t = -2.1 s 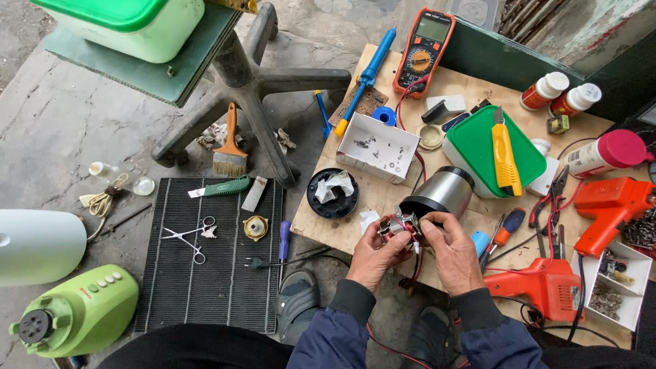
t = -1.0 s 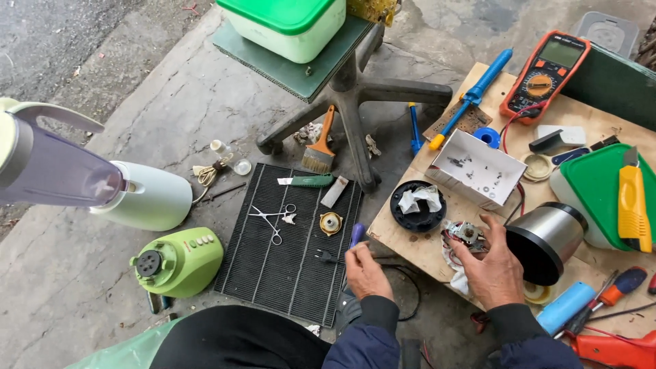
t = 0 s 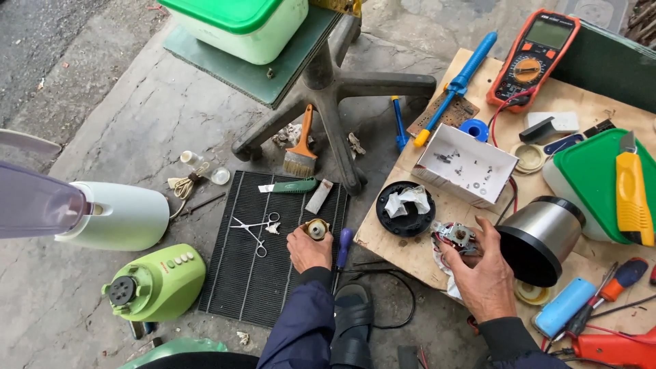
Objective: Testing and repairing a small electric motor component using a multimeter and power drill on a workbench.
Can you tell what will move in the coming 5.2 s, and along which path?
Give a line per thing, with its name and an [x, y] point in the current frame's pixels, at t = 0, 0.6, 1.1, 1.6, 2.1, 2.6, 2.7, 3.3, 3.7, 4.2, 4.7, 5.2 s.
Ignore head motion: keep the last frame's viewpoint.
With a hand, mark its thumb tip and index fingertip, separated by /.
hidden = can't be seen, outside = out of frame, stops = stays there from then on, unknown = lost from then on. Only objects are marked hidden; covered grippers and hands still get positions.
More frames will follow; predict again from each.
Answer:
small electric motor with metal bracket: [457, 239] [459, 235] [465, 257] [460, 262] stops
round yellowed plastic cap with white coupling: [317, 231] [309, 232] [367, 248] [425, 273] [421, 265] [419, 264] [418, 265] [424, 266] [436, 270] [427, 265] stops
left hand: [327, 235]/[306, 229] [322, 235]/[298, 232] [382, 259]/[356, 236] [437, 290]/[415, 255] [433, 281]/[410, 248] [431, 281]/[408, 250] [430, 281]/[406, 249] [435, 282]/[412, 250] [446, 284]/[426, 250] [444, 279]/[417, 250] [439, 278]/[408, 249] [443, 275]/[409, 251]
right hand: [444, 248]/[479, 216] [446, 244]/[478, 217] [453, 266]/[483, 236] [448, 276]/[479, 242] [447, 276]/[474, 245] [445, 274]/[467, 247] [445, 274]/[468, 248] [445, 273]/[465, 248] [450, 276]/[465, 248] [449, 274]/[467, 249] [447, 277]/[466, 254] [444, 273]/[465, 247]

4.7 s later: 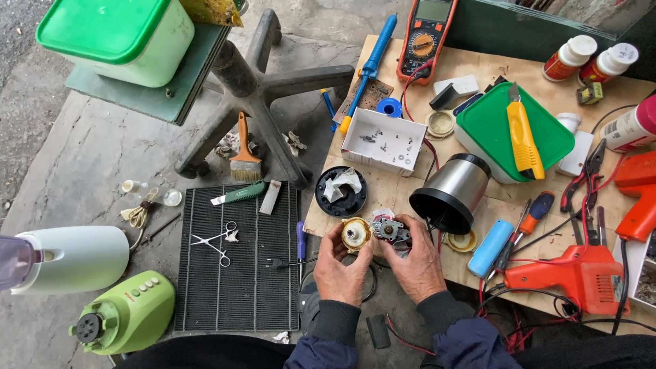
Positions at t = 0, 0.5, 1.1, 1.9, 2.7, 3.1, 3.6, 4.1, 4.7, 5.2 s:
round yellowed plastic cap with white coupling: [356, 234] [359, 231] [374, 227] [364, 215] [362, 213] [359, 214] [357, 215] [357, 214] [365, 220] [377, 230]
stainless steel housing with black rims: [452, 192] [452, 192] [452, 192] [453, 199] [447, 210] stops
left hand: [371, 243]/[344, 224] [374, 240]/[346, 226] [390, 237]/[362, 220] [374, 224]/[357, 217] [373, 222]/[356, 213] [367, 223]/[353, 216] [364, 224]/[352, 216] [364, 223]/[351, 217] [376, 230]/[359, 216] [390, 244]/[368, 220]
right hand: [383, 242]/[396, 218] [381, 239]/[395, 212] [390, 238]/[401, 215] [403, 235]/[403, 215] [395, 239]/[397, 221] [386, 248]/[397, 216] [382, 248]/[397, 215] [392, 245]/[398, 214] [387, 249]/[390, 214] [381, 245]/[390, 213]

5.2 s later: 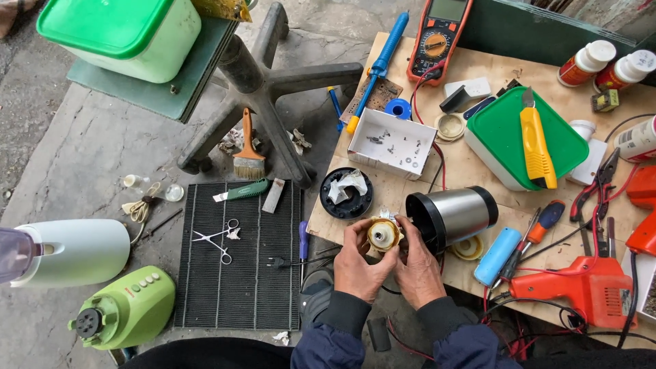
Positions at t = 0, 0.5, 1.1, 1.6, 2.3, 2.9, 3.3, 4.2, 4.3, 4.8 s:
round yellowed plastic cap with white coupling: [382, 235] [374, 232] [382, 232] [373, 235] [353, 234] [360, 233] [359, 232] [360, 232] [363, 232] [369, 232]
left hand: [396, 250]/[373, 224] [390, 244]/[363, 219] [399, 244]/[367, 224] [390, 244]/[357, 228] [368, 239]/[343, 231] [374, 239]/[347, 229] [375, 238]/[348, 228] [376, 238]/[347, 229] [379, 238]/[350, 228] [384, 241]/[353, 224]

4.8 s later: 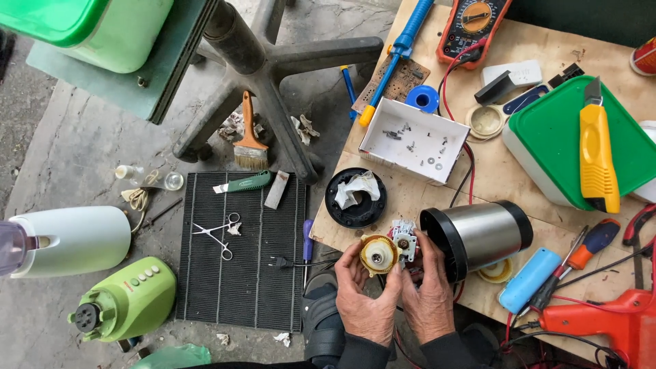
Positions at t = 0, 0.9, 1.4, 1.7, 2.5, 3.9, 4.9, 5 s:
small electric motor with metal bracket: [404, 244] [407, 246] [416, 250] [411, 250] [404, 258] [419, 265] stops
round yellowed plastic cap with white coupling: [378, 254] [371, 251] [367, 250] [356, 249] [358, 250] [399, 259] stops
stainless steel housing with black rims: [476, 237] [476, 237] [470, 227] [473, 229] [461, 226] [470, 223] stops
left hand: [396, 267]/[360, 243] [388, 263]/[360, 242] [380, 262]/[356, 244] [371, 261]/[347, 242] [373, 263]/[347, 241] [410, 277]/[384, 241] stops

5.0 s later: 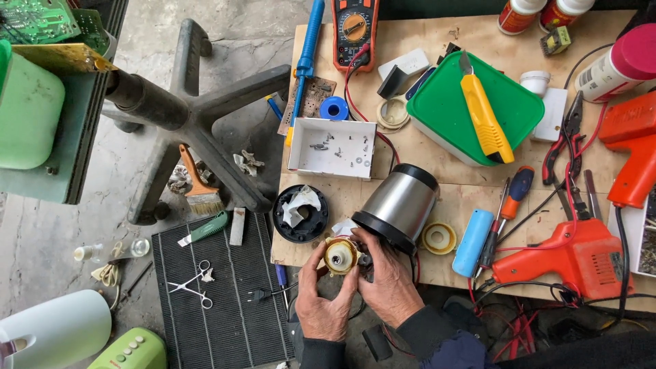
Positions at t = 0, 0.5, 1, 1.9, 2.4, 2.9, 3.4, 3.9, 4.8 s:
right hand: [355, 270]/[352, 230] [358, 271]/[352, 231] [355, 270]/[351, 233] [337, 259]/[346, 239] [334, 259]/[337, 242] [332, 258]/[335, 244] [335, 256]/[342, 248] [337, 256]/[342, 246] [342, 262]/[350, 236]

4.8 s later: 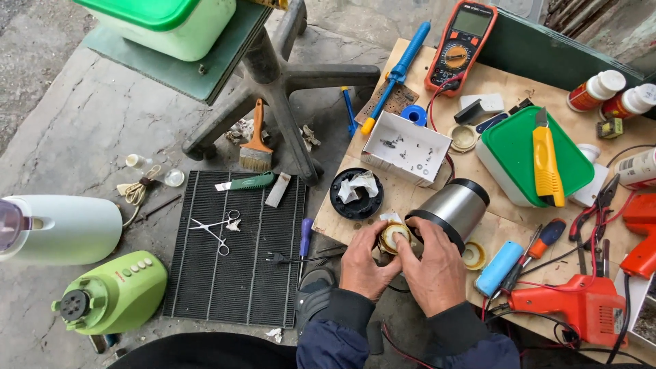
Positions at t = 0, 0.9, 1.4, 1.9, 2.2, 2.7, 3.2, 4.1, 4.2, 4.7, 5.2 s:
left hand: [401, 249]/[386, 221] [396, 247]/[383, 221] [396, 248]/[383, 222] [397, 247]/[379, 217] [398, 250]/[379, 216] [402, 250]/[381, 218] [400, 252]/[384, 221] [399, 253]/[383, 224] [399, 253]/[383, 224] [398, 251]/[382, 224] [384, 247]/[381, 226]
right hand: [398, 239]/[408, 221] [398, 241]/[400, 226] [396, 241]/[401, 233] [398, 241]/[399, 227] [399, 242]/[398, 226] [404, 228]/[403, 225] [399, 232]/[401, 220] [397, 233]/[400, 224] [396, 234]/[400, 225] [397, 234]/[400, 221] [398, 233]/[404, 217]

